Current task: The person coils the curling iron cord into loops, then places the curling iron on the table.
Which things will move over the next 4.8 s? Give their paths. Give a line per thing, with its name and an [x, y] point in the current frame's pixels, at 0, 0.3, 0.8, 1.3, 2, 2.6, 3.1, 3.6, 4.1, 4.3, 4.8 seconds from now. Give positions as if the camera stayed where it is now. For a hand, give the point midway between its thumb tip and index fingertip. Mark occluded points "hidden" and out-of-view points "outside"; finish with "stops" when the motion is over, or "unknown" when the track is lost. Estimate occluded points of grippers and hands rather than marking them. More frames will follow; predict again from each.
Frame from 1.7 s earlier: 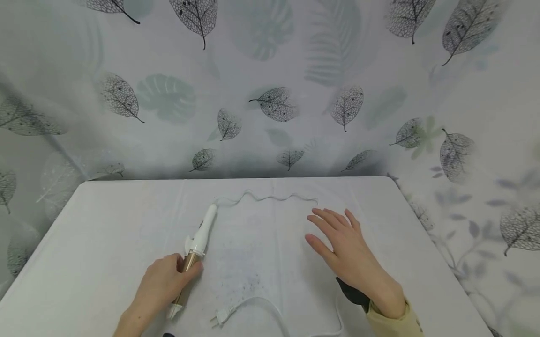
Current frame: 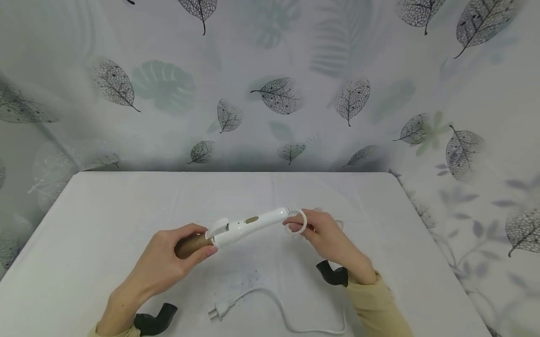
white and gold curling iron with cord: [229, 233] [236, 247] [241, 255] [241, 250] [232, 235] [229, 227] [224, 222] [226, 224] [229, 232] [231, 238] [236, 253]
left hand: [214, 243] [224, 252] [228, 261] [228, 262] [214, 253] [210, 249] [204, 244] [205, 245] [209, 252] [214, 254] [217, 267]
right hand: [293, 229] [290, 240] [287, 236] [285, 234] [280, 231] [280, 232] [279, 234] [277, 239] [282, 239] stops

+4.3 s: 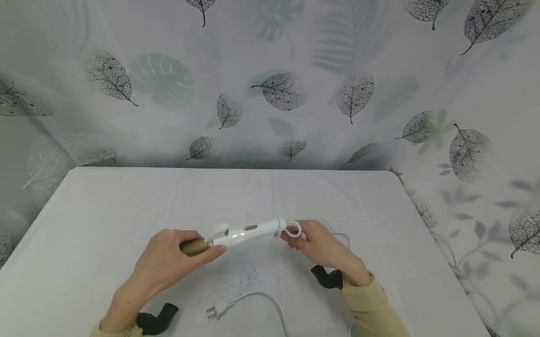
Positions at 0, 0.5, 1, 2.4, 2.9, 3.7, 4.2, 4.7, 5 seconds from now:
white and gold curling iron with cord: [230, 237] [236, 252] [236, 256] [233, 242] [231, 232] [227, 224] [222, 218] stops
left hand: [214, 253] [217, 267] [215, 272] [216, 255] [214, 250] [209, 246] [204, 241] [203, 235] [206, 238]
right hand: [286, 239] [285, 238] [283, 238] [283, 233] [282, 229] [282, 224] [282, 221] [281, 231] [282, 233]

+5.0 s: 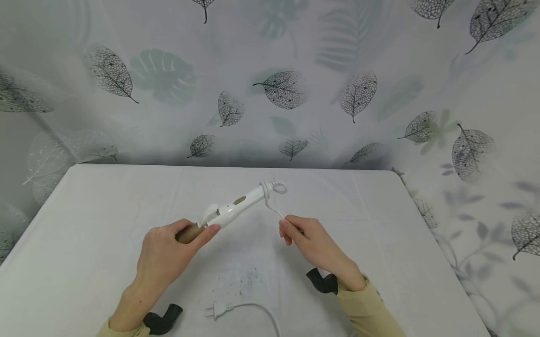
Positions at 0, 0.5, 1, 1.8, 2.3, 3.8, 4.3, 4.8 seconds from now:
white and gold curling iron with cord: [223, 214] [227, 223] [233, 236] [240, 251] [239, 250] [236, 238] [232, 232] [230, 227]
left hand: [206, 237] [211, 242] [215, 253] [217, 266] [220, 265] [218, 253] [212, 251] [210, 247]
right hand: [283, 232] [288, 226] [296, 228] [295, 229] [292, 226] [285, 230] [282, 227] [285, 223]

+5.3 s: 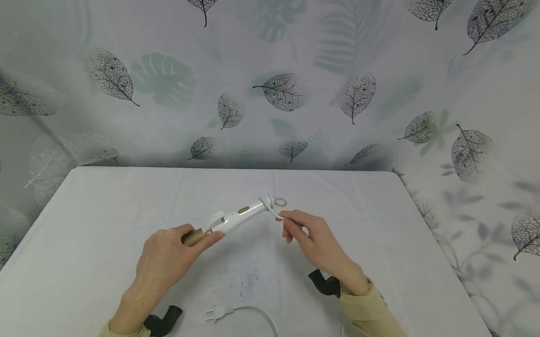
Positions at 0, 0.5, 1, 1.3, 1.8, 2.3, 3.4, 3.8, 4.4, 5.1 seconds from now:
white and gold curling iron with cord: [227, 222] [223, 219] [223, 218] [226, 223] [233, 232] [236, 245] [241, 256] [244, 256] [239, 242] [234, 233]
left hand: [205, 245] [205, 241] [205, 241] [207, 244] [212, 252] [217, 262] [222, 272] [225, 271] [219, 260] [215, 253]
right hand: [282, 222] [291, 217] [290, 219] [288, 225] [286, 229] [291, 231] [285, 241] [283, 242] [289, 231] [286, 229]

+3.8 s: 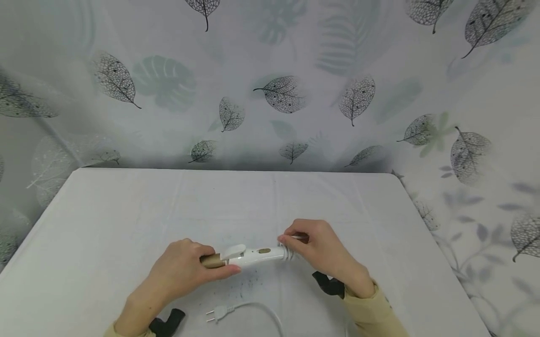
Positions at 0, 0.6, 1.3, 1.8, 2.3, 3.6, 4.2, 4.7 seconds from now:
white and gold curling iron with cord: [245, 256] [239, 243] [234, 234] [230, 227] [223, 219] [231, 227] [239, 246] [246, 263]
left hand: [226, 271] [219, 260] [215, 254] [210, 250] [204, 244] [215, 248] [222, 262] [227, 276]
right hand: [284, 243] [289, 232] [286, 230] [291, 222] [285, 231] [284, 245] [301, 238] [294, 234]

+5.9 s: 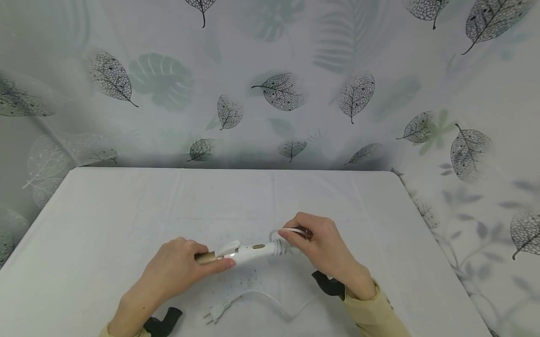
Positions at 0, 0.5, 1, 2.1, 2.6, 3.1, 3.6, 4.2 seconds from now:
white and gold curling iron with cord: [239, 255] [233, 239] [228, 229] [226, 223] [231, 227] [236, 237] [242, 245] [246, 256]
left hand: [223, 263] [214, 255] [208, 250] [209, 244] [214, 247] [218, 255] [224, 261] [229, 270]

